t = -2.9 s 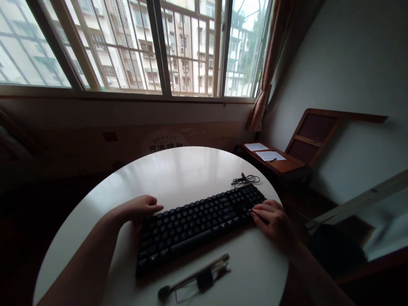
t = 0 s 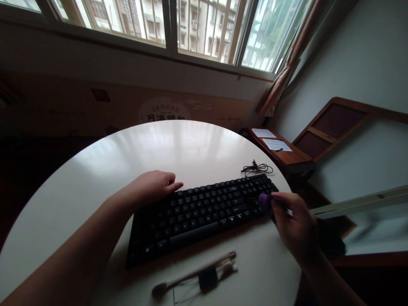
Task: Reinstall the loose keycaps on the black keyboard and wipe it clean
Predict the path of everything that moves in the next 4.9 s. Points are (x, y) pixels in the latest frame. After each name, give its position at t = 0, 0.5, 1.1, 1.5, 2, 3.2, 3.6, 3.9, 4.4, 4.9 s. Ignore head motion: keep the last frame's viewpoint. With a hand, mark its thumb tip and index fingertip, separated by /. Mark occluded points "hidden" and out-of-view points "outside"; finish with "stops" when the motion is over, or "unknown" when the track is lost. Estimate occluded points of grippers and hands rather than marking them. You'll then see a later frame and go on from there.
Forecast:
purple cloth: (266, 203) (291, 229) (293, 230) (291, 232) (284, 234) (275, 234) (267, 236) (242, 251) (230, 265) (244, 259)
right hand: (273, 205)/(270, 200) (258, 222)/(248, 219) (258, 223)/(248, 219) (252, 224)/(242, 221) (244, 224)/(235, 224) (239, 230)/(227, 232) (230, 234)/(220, 240) (212, 239)/(202, 247) (185, 250)/(179, 258) (226, 232)/(220, 240)

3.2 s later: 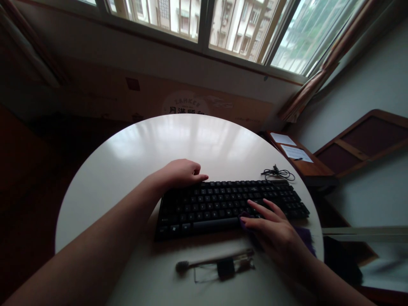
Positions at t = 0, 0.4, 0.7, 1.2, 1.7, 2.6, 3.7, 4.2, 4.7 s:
purple cloth: (298, 238) (290, 238) (262, 246) (250, 256) (263, 254) (221, 201) (209, 199) (218, 197) (218, 200)
left hand: (208, 179)/(194, 181) (208, 179)/(195, 182) (209, 180)/(196, 182) (209, 180)/(196, 182) (208, 180)/(195, 182) (201, 190)/(190, 187) (200, 194)/(191, 190) stops
right hand: (257, 227)/(246, 227) (249, 229)/(238, 232) (232, 229)/(221, 235) (207, 234)/(200, 240) (246, 226)/(238, 232) (189, 246)/(183, 250) (195, 210)/(189, 211) (184, 237)/(181, 212) (178, 247)/(173, 243)

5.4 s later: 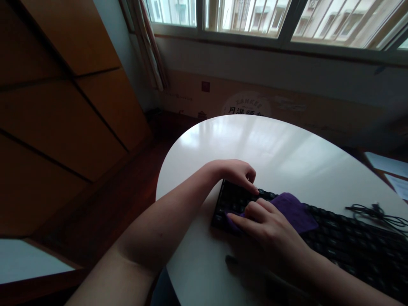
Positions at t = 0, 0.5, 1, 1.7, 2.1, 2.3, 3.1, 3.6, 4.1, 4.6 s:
purple cloth: (284, 211) (273, 210) (270, 207) (279, 204) (289, 207) (314, 192) (285, 179) (316, 253) (272, 251) (265, 250)
left hand: (258, 195)/(249, 187) (258, 194)/(249, 187) (259, 191)/(249, 184) (259, 189)/(248, 183) (264, 184)/(251, 182) (282, 183)/(276, 175) (276, 187)/(274, 177) (323, 252)/(295, 249) (249, 247)/(257, 248) (235, 244)/(237, 242)
right hand: (238, 229)/(226, 218) (222, 240)/(215, 218) (245, 247)/(239, 232) (310, 246)/(309, 255) (319, 251)/(322, 259) (349, 204)/(335, 198) (332, 195)/(352, 213) (355, 289)/(344, 285) (330, 293)/(311, 277) (334, 303)/(314, 283)

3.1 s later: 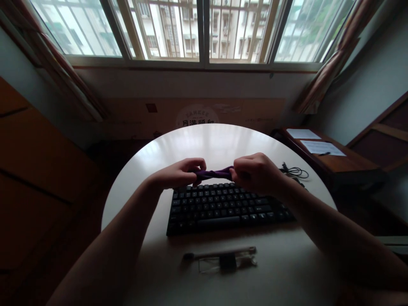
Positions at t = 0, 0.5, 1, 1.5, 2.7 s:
purple cloth: (214, 174) (248, 221) (228, 236) (221, 239) (227, 240)
left hand: (201, 184)/(201, 177) (234, 218)/(221, 225) (201, 243)/(210, 241) (187, 247)/(194, 245) (175, 218)/(192, 201)
right hand: (235, 175)/(246, 183) (268, 233)/(265, 233) (263, 245)/(251, 241) (264, 251)/(252, 244) (294, 204)/(287, 191)

